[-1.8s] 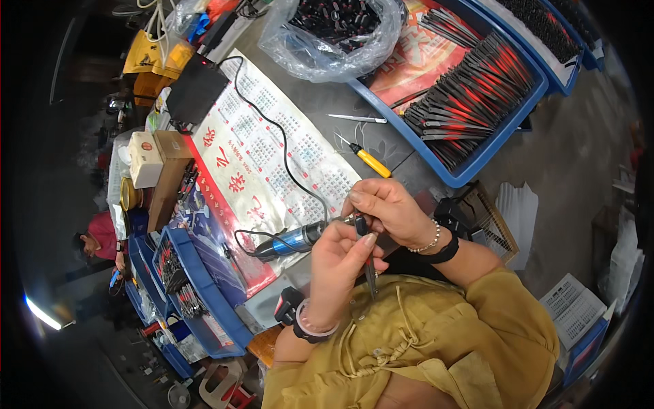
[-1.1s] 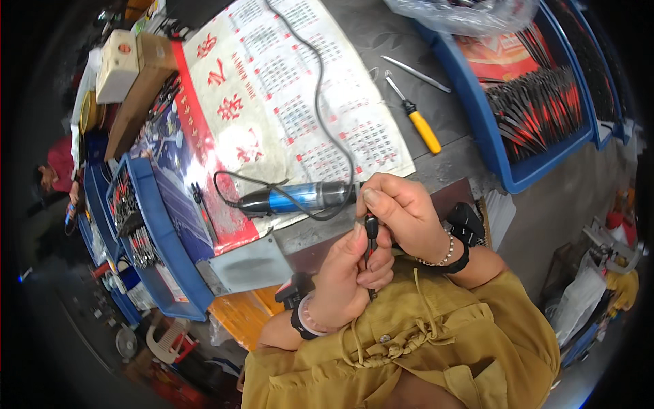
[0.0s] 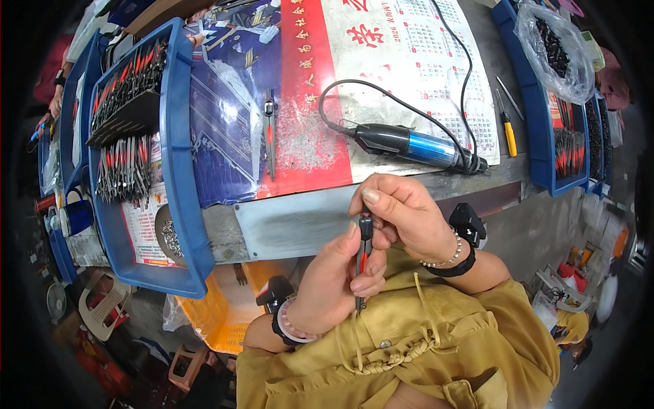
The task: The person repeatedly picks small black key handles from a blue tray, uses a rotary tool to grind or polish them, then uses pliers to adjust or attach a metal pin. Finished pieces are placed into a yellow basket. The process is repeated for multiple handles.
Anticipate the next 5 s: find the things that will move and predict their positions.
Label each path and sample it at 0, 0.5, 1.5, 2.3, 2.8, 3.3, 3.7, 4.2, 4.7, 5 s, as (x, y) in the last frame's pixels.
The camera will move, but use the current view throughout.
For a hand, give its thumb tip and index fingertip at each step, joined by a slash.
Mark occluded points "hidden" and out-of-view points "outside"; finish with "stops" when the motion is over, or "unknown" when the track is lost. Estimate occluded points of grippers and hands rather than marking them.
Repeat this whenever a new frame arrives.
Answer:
black and red drawing compass: (363, 256) (362, 259) (232, 271) hidden hidden hidden hidden hidden hidden hidden
black and red drawing compass: (270, 133) (270, 133) (270, 133) (270, 133) (270, 133) (270, 133) (262, 106) (328, 239) (335, 253) (336, 251)
yellow-handled screwdriver: (508, 131) (508, 131) (508, 131) (508, 131) (508, 131) (508, 131) (509, 130) (517, 176) (402, 266) (395, 266)
left hand: (343, 224)/(380, 244) (347, 223)/(381, 233) (236, 274)/(231, 272) (242, 264)/(239, 262) (233, 265)/(233, 264) (277, 300)/(278, 293) (269, 114)/(244, 94) (336, 237)/(345, 215) (344, 255)/(351, 239) (346, 257)/(350, 236)
right hand: (369, 192)/(352, 210) (370, 186)/(357, 205) (336, 230)/(339, 225) (347, 227)/(346, 226) (339, 227)/(339, 227) (318, 270)/(313, 263) (514, 148)/(523, 135) (527, 179)/(516, 155) (407, 280)/(397, 261) (405, 278)/(394, 261)

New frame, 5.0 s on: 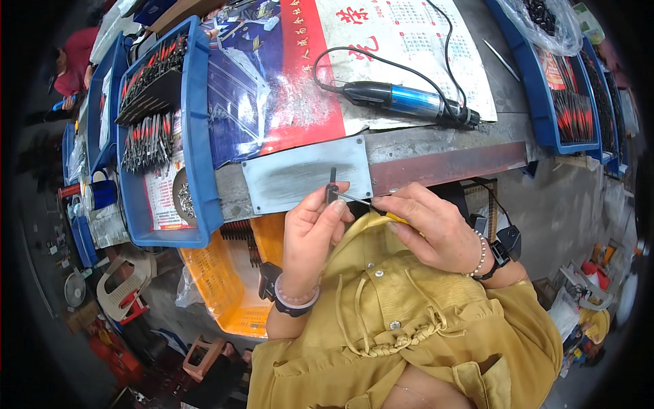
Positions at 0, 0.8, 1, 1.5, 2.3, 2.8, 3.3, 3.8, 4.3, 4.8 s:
black and red drawing compass: (331, 200) (330, 194) (330, 193) (328, 193) (314, 189) (325, 193) (323, 193) (325, 196) (370, 203) (361, 213)
yellow-handled screwdriver: (388, 214) (365, 202) (365, 202) (368, 202) (359, 196) (376, 196) (377, 206) (464, 156) (500, 82) (500, 82)
left hand: (339, 203)/(345, 186) (332, 197)/(329, 179) (329, 193)/(328, 177) (331, 193)/(327, 179) (324, 187)/(329, 178) (329, 189)/(330, 180) (330, 191)/(330, 183) (333, 200)/(339, 178) (369, 202)/(373, 192) (356, 218)/(364, 211)
right hand: (399, 225)/(382, 200) (376, 217)/(367, 199) (375, 212)/(361, 191) (368, 209)/(356, 195) (376, 216)/(358, 196) (377, 199)/(367, 187) (371, 215)/(360, 192) (457, 165)/(459, 136) (393, 226)/(394, 215) (354, 240)/(376, 247)

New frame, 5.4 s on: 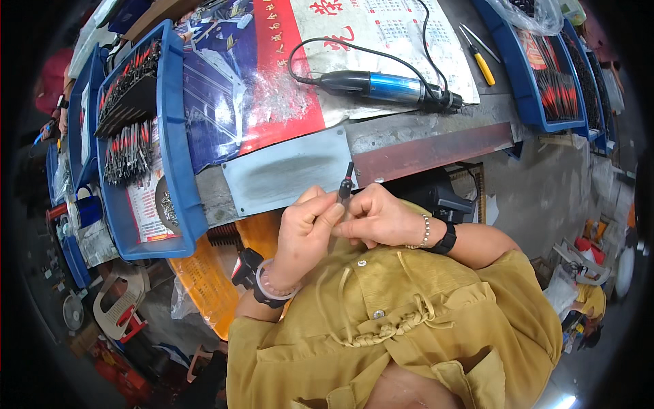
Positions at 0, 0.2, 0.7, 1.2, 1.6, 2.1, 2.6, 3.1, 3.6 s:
black and red drawing compass: (343, 200) (343, 205) (342, 213) (341, 217) (335, 209) (335, 216) (327, 212) (339, 214) (341, 240)
left hand: (339, 209)/(347, 195) (340, 213)/(348, 200) (339, 220)/(347, 208) (339, 223)/(346, 208) (333, 211)/(334, 201) (329, 222)/(330, 214) (318, 206)/(343, 198) (337, 230)/(337, 216) (331, 213)/(362, 233)
right hand: (334, 229)/(358, 238) (336, 234)/(360, 240) (338, 242)/(359, 249) (339, 245)/(361, 250) (331, 227)/(347, 238) (329, 239)/(349, 250) (329, 233)/(342, 244) (346, 200)/(337, 194) (353, 195)/(341, 209)

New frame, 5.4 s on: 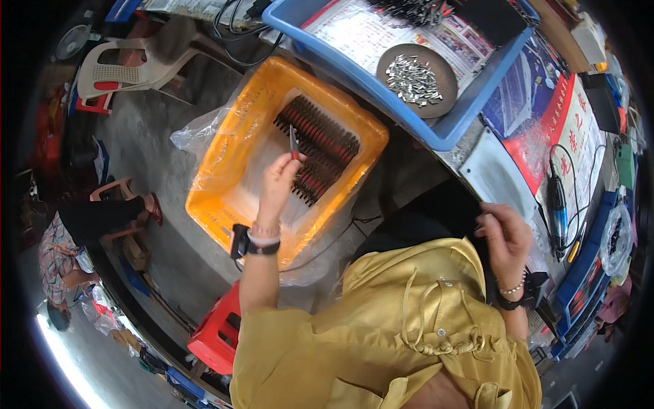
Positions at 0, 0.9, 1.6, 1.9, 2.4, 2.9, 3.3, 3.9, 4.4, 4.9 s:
black and red drawing compass: (294, 149) (281, 163) hidden hidden hidden hidden hidden hidden hidden hidden
left hand: (298, 164)/(303, 160) (281, 164)/(279, 160) (279, 158)/(278, 154) (257, 145)/(263, 139) unknown
right hand: (486, 218)/(483, 208) (509, 203)/(508, 198) (507, 202)/(506, 194) (503, 198)/(503, 192) (504, 214)/(506, 207) (533, 257)/(539, 251) (543, 280)/(549, 273) unknown

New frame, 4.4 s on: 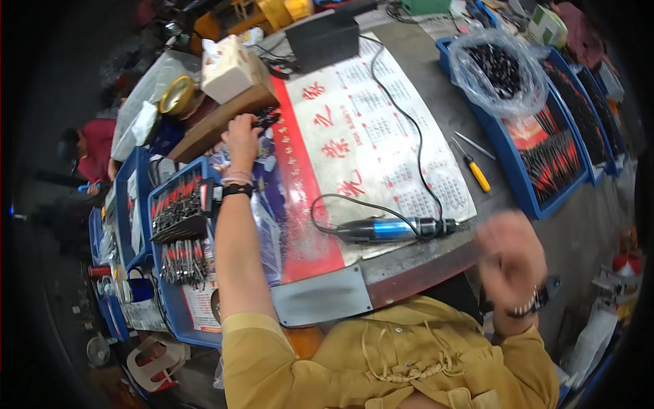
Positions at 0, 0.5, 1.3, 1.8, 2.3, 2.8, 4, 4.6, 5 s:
black and red drawing compass: hidden (223, 140) (375, 332) (393, 312) (394, 315) (392, 313) (397, 303) (396, 310) (397, 301)
blue and black corded rotary tool: (390, 229) (390, 229) (405, 223) (443, 278) (407, 284) (420, 312) (400, 358) (410, 281) (428, 283)
left hand: (259, 128)/(253, 121) (229, 142)/(225, 139) (367, 314)/(388, 314) (381, 295)/(402, 300) (380, 297)/(399, 303) (380, 301)/(402, 305) (399, 306)/(411, 303) stops
right hand: (489, 254)/(487, 247) (476, 180)/(475, 171) (415, 243)/(411, 201) (423, 307)/(419, 277) (398, 306)/(393, 279) (406, 332)/(402, 303) (401, 382)/(411, 360) (399, 305)/(394, 273) (407, 302)/(406, 275)

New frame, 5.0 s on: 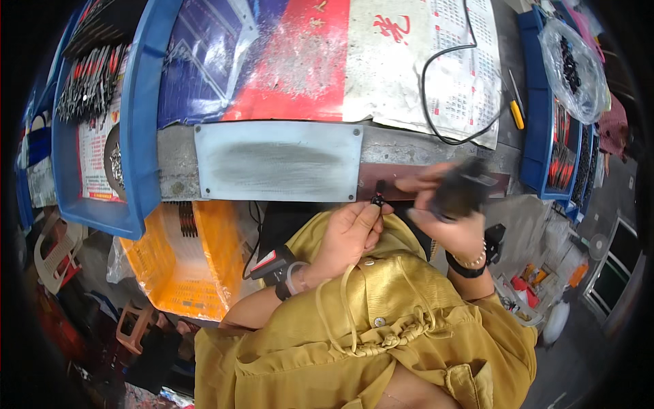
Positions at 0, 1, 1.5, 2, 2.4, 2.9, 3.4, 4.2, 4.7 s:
black and red drawing compass: (376, 203) (378, 206) (379, 206) (382, 211) (380, 215) (376, 205) (375, 206) (376, 211) (362, 231)
blue and black corded rotary tool: (456, 197) (465, 295) (459, 296) (457, 303) (461, 295) (480, 289) (474, 291) (479, 292) (485, 172)
left hand: (376, 207)/(390, 210) (381, 212)/(393, 214) (382, 210)/(387, 223) (385, 218)/(388, 232) (385, 219)/(388, 232) (382, 212)/(388, 219) (382, 213)/(388, 218) (383, 219)/(387, 229) (358, 208)/(384, 227)
right hand: (409, 210)/(421, 174) (431, 329)/(465, 298) (420, 327)/(454, 297) (414, 329)/(464, 291) (415, 319)/(460, 285) (442, 326)/(495, 269) (439, 318)/(475, 277) (435, 317)/(473, 273) (447, 210)/(431, 163)

